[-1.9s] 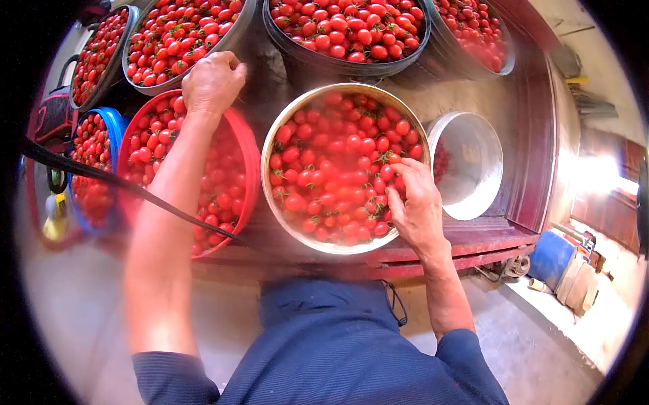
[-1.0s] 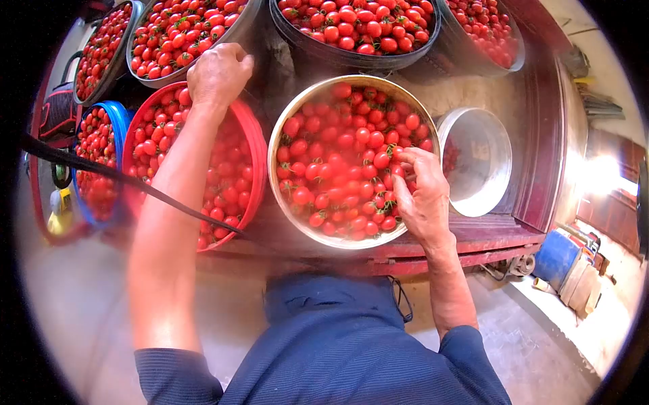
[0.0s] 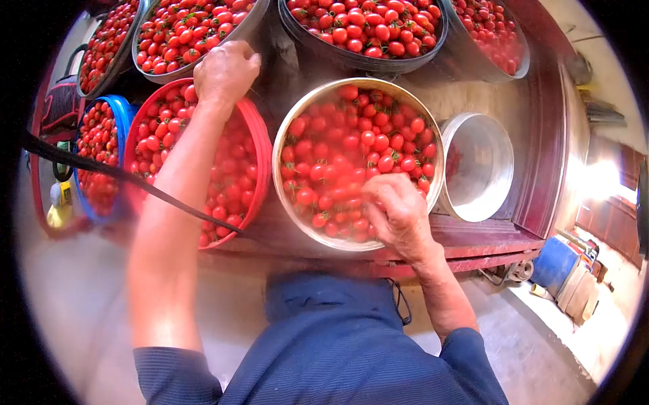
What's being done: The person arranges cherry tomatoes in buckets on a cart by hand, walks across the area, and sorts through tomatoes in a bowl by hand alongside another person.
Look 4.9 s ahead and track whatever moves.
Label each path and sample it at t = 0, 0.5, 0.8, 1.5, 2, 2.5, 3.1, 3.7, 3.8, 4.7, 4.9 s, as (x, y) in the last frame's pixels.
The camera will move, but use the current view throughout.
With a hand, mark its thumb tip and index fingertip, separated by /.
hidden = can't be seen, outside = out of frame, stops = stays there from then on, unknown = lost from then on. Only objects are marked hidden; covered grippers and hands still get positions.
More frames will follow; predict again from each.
right hand: (370, 200)/(367, 191) (319, 196)/(313, 179) (301, 205)/(298, 189) (357, 146)/(357, 127) (392, 104)/(394, 96) (392, 115)/(394, 106) (392, 122)/(397, 112) (393, 132)/(396, 123) (393, 131)/(397, 122) (368, 32)/(349, 23) (362, 31)/(345, 22)

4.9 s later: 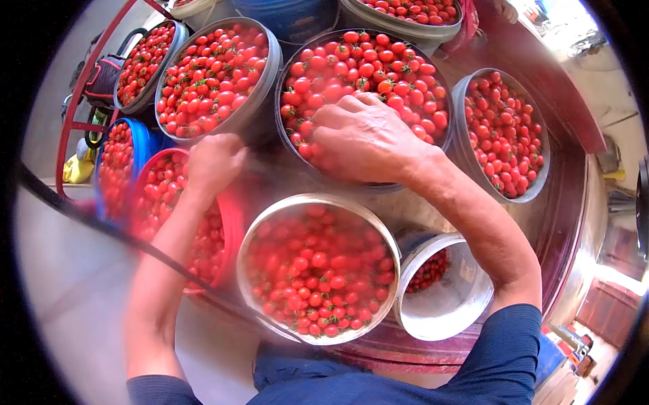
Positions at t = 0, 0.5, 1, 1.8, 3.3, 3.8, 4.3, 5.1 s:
left hand: (243, 149)/(237, 147) (244, 149)/(238, 147) (244, 149)/(238, 147) (241, 152)/(237, 150) outside/(443, 403) (515, 370)/(516, 369) (544, 354)/(545, 352) (579, 287)/(578, 284)
right hand: (339, 149)/(323, 136) (351, 130)/(345, 119) (379, 94)/(375, 80) (371, 137)/(371, 112) outside (489, 396)/(488, 395) (479, 388)/(476, 388) (576, 290)/(575, 290)

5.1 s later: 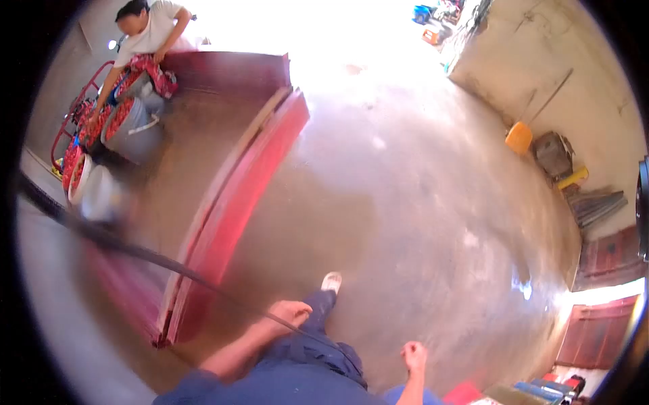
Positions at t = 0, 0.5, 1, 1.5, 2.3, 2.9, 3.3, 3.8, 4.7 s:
left hand: (306, 320)/(308, 314) (341, 179)/(341, 178) (366, 101)/(364, 101) (328, 42)/(327, 44) (273, 12)/(272, 13) outside/(201, 1) (196, 7)/(189, 10) (190, 26)/(184, 29) (143, 45)/(141, 47)
right hand: (409, 347)/(407, 348) (438, 280)/(436, 283) (423, 89)/(422, 90) (400, 84)/(402, 86) (315, 16)/(316, 17) (275, 14)/(277, 16) (246, 12)/(247, 13) (209, 20)/(209, 21) (129, 47)/(128, 48)

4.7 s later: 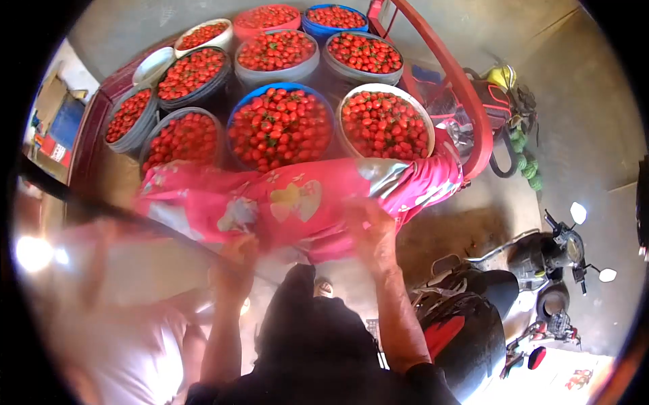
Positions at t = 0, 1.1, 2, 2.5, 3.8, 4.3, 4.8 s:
left hand: (250, 248)/(249, 238) (338, 162)/(334, 159) (330, 158)/(326, 159) (329, 162)/(326, 160) (395, 168)/(392, 168) (396, 164)/(380, 165) (397, 176)/(371, 178)
right hand: (348, 211)/(348, 205) (475, 123)/(473, 115) (468, 101)/(468, 97) (466, 107)/(467, 104) (414, 93)/(411, 91) (402, 94)/(400, 91) (395, 95)/(391, 94)

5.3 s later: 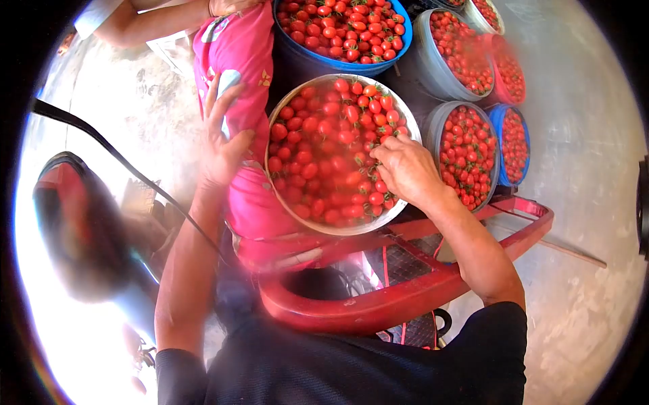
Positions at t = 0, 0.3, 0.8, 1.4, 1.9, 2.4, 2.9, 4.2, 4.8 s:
red cherry tomato: hidden hidden (376, 140) (353, 153) (347, 147) (332, 217) (298, 226) (293, 225) (290, 221)
red cherry tomato: hidden hidden hidden hidden hidden hidden hidden (380, 136) (368, 139)
left hand: (246, 135)/(241, 85) (247, 135)/(240, 84) (260, 134)/(252, 96) (333, 149)/(350, 146) (329, 147)/(347, 140) (321, 221)/(333, 205) (289, 232)/(306, 221) (285, 234)/(301, 219) (283, 227)/(296, 214)
right hand: (381, 167)/(380, 158) (374, 165)/(375, 155) (377, 148)/(377, 138) (353, 156)/(353, 144) (360, 151)/(349, 139) (400, 125)/(398, 113) (351, 160)/(351, 131) (384, 142)/(380, 128) (352, 139)/(349, 117)

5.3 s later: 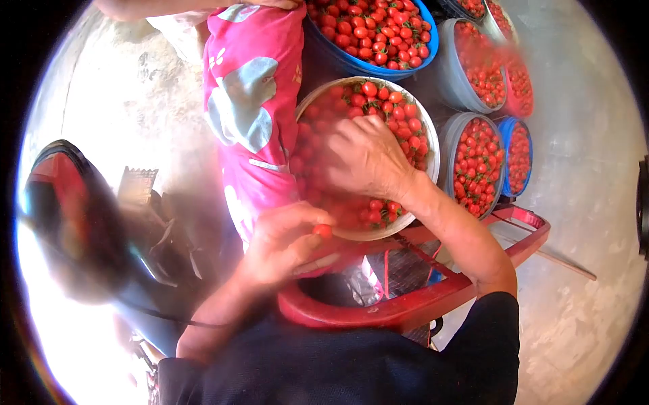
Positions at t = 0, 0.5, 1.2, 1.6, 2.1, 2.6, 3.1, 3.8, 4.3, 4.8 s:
orange-red cherry tomato: hidden hidden hidden hidden (391, 114) (408, 147) (342, 201) hidden hidden (311, 228)
cherry tomato with yellowish top: hidden hidden hidden hidden hidden hidden hidden (402, 154) (384, 156) (411, 163)
left hand: (320, 238)/(328, 226) (320, 238)/(330, 224) (317, 234)/(329, 221) (329, 204)/(346, 205) (322, 198)/(340, 207) (323, 196)/(341, 203) (326, 188)/(349, 189) (311, 194)/(323, 214) (324, 190)/(340, 199) (329, 197)/(339, 198)
right hand: (331, 168)/(339, 146) (341, 186)/(347, 166) (370, 183)/(380, 168) (393, 115)/(391, 106) (391, 123)/(392, 112) (421, 140)/(401, 137) (364, 195)/(364, 168) (401, 163)/(406, 152) (387, 165)/(394, 156) (413, 166)/(416, 156)

